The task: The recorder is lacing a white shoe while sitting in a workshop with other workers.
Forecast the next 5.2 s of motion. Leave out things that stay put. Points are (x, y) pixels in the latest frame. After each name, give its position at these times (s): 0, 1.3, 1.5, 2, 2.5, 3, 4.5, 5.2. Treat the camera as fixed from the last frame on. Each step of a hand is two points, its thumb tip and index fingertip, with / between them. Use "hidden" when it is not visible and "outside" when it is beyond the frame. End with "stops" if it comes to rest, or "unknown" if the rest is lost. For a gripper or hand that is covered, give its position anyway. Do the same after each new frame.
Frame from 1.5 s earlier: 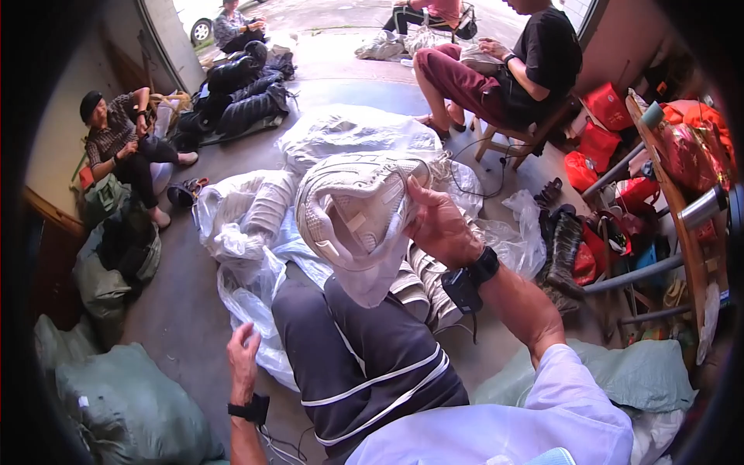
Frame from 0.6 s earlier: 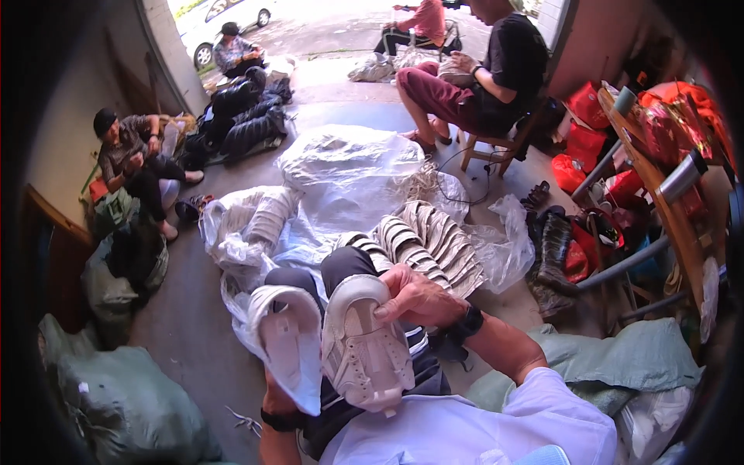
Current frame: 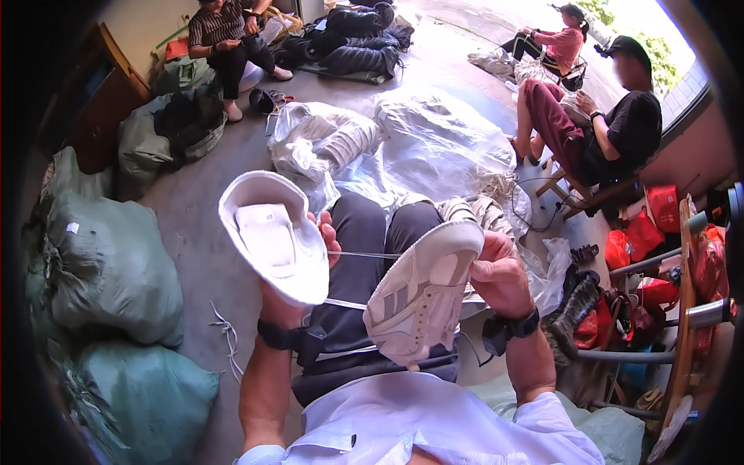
white shoe upper: (421, 293) (419, 196) (449, 154) (383, 289) (376, 308) (368, 293) (354, 197) (353, 228)
white shoe upper: (274, 236) (387, 303) (413, 330) (386, 323) hidden hidden hidden hidden
left hand: (269, 230)/(312, 214) (373, 329)/(370, 320) (388, 356)/(397, 342) (347, 301)/(350, 292) (349, 286)/(351, 267) (325, 273)/(330, 239) (316, 207)/(326, 200) (305, 195)/(304, 195)
right hand: (477, 264)/(457, 244) (457, 204)/(437, 174) (494, 172)/(475, 135) (405, 303)/(393, 295) (383, 325)/(381, 304) (391, 268)/(382, 277) (391, 170)/(398, 157) (364, 197)/(337, 176)

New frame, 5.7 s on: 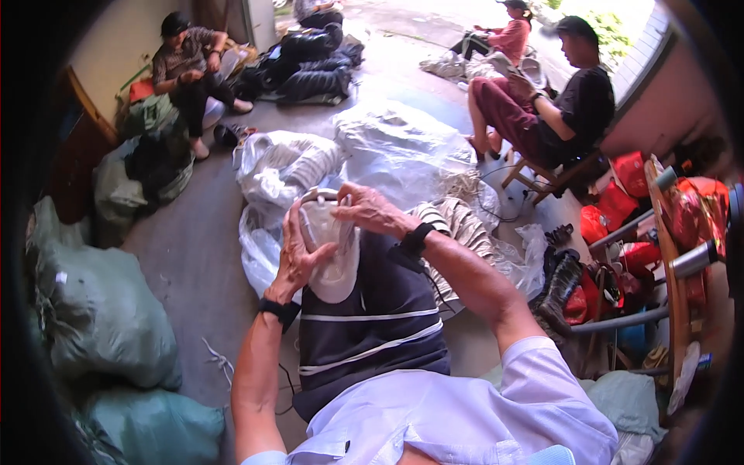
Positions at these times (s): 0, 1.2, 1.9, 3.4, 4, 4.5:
white shoe upper: (329, 244) (313, 242) stops
white shoelace: (370, 316) (339, 320) (386, 276) (369, 314) (362, 318) (345, 287)
left hand: (333, 247)/(295, 200) (314, 298)/(300, 265) (306, 328)/(306, 345) (356, 321)/(355, 326) (353, 320)/(358, 320) (329, 274)/(328, 276)
right hand: (332, 212)/(340, 203) (371, 318)/(366, 304) (481, 211)/(481, 214) (380, 303)/(379, 294) (370, 324)/(371, 318) (357, 289)/(359, 287)

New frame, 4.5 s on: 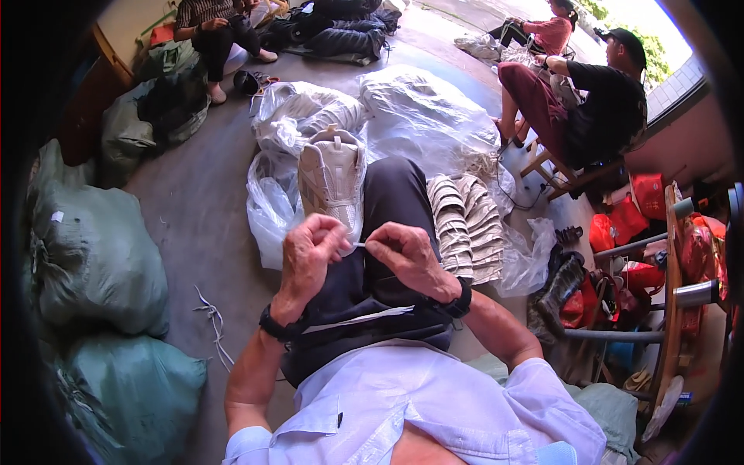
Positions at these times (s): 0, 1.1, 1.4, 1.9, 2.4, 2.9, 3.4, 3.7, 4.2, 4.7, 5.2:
white shoe upper: (331, 180) (334, 195) stops
white shoelace: (358, 244) (342, 199) (345, 199) (342, 200) (339, 197) (339, 194) (332, 201) (328, 198) (328, 198) (273, 198) (250, 214)
left hand: (343, 227)/(342, 229) (334, 198)/(322, 200) (333, 200)/(323, 201) (334, 199)/(325, 200) (332, 201)/(322, 198) (333, 191)/(328, 193) (318, 196)/(319, 193) (324, 195)/(320, 189) (314, 194)/(316, 192) (117, 232)/(117, 231) (46, 320)/(51, 310)
right hand: (371, 247)/(373, 246) (359, 194)/(357, 194) (363, 194)/(366, 189) (353, 194)/(358, 189) (352, 192)/(350, 194) (349, 198)/(350, 196) (340, 199)/(345, 200) (339, 196)/(342, 197) (341, 194)/(341, 192) (356, 197)/(350, 191) (361, 195)/(362, 194)

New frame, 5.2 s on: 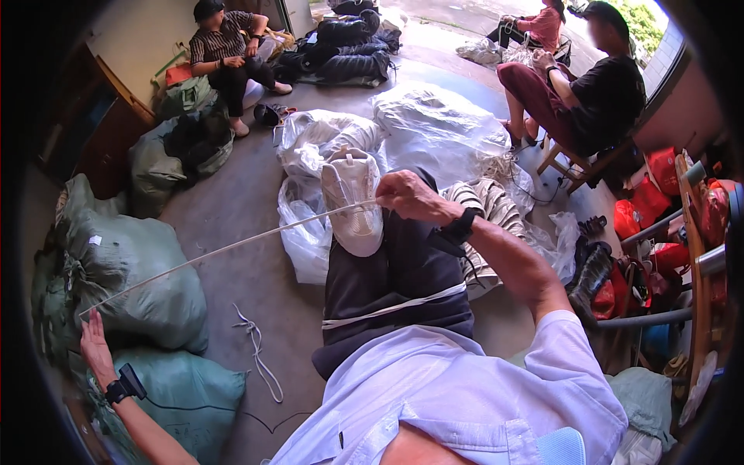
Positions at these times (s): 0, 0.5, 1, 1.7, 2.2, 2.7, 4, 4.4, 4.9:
white shoelace: (285, 226) (372, 201) (386, 207) (401, 207) (399, 211) (386, 207) (396, 208) (504, 173) (472, 143)
left hand: (82, 321)/(88, 314) (120, 294)/(120, 300) (123, 289)/(126, 279) (146, 264)/(150, 258) (385, 260)/(394, 268) (400, 258)/(407, 263) (408, 270)/(414, 277) (376, 244)/(377, 245) (374, 231)/(357, 187)
right hand: (382, 203)/(383, 202) (572, 225)/(574, 227) (628, 283)/(627, 288) (643, 273)/(638, 278) (396, 292)/(402, 287) (407, 257)/(403, 243) (416, 253)/(409, 256) unknown

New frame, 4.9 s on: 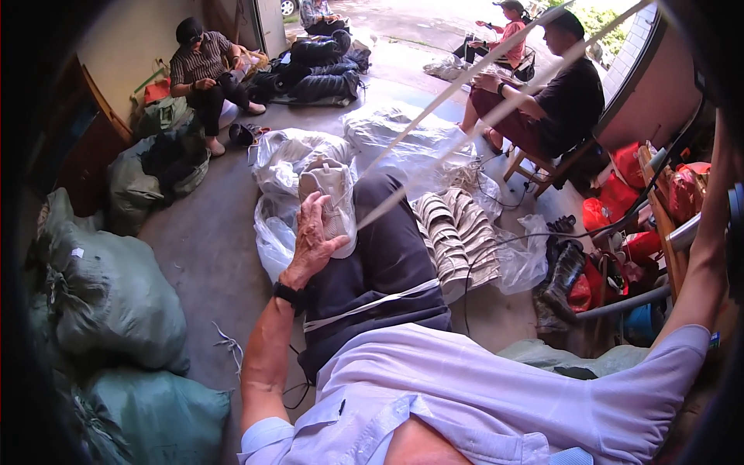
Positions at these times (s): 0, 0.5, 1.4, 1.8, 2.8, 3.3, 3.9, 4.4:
white shoelace: (430, 145) (399, 109) (384, 122) (351, 212) (339, 214) (337, 216) (332, 212) (322, 219)
left hand: (345, 239)/(327, 198) (335, 230)/(332, 205) (334, 199)/(326, 196) (227, 232)/(237, 228) (333, 213)/(334, 207) (337, 217)/(336, 212) (339, 221)/(338, 202) (337, 222)/(336, 204)

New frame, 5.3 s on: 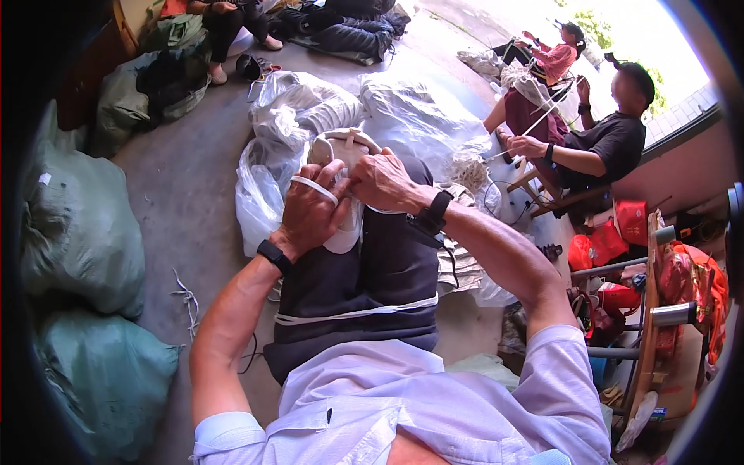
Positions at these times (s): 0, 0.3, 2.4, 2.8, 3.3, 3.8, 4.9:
white shoelace: (331, 195) (361, 204) (407, 166) (307, 205) (282, 228) (323, 204) (358, 193)
left hand: (346, 200)/(351, 179) (348, 199)/(354, 186) (267, 163)/(279, 176) (77, 312)/(82, 319) (218, 246)/(233, 285) (323, 262)/(325, 294) (322, 195)/(319, 204)
right hand: (354, 189)/(365, 188) (395, 104)/(394, 119) unknown

